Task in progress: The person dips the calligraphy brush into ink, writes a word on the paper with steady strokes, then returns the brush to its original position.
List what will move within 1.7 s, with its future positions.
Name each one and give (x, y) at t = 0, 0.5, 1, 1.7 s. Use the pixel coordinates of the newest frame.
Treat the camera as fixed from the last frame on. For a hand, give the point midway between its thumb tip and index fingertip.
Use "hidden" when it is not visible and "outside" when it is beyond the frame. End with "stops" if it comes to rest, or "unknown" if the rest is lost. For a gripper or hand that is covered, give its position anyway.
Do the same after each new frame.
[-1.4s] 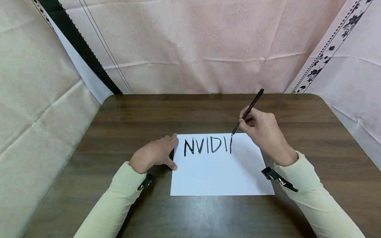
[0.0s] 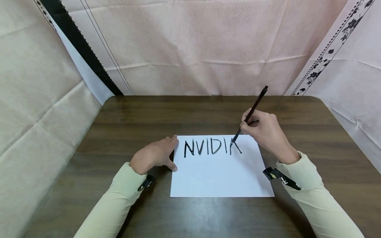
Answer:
dark calligraphy brush: (250, 114) (253, 114) (276, 101) (274, 112)
right hand: (242, 125) (246, 123) (265, 108) (270, 110)

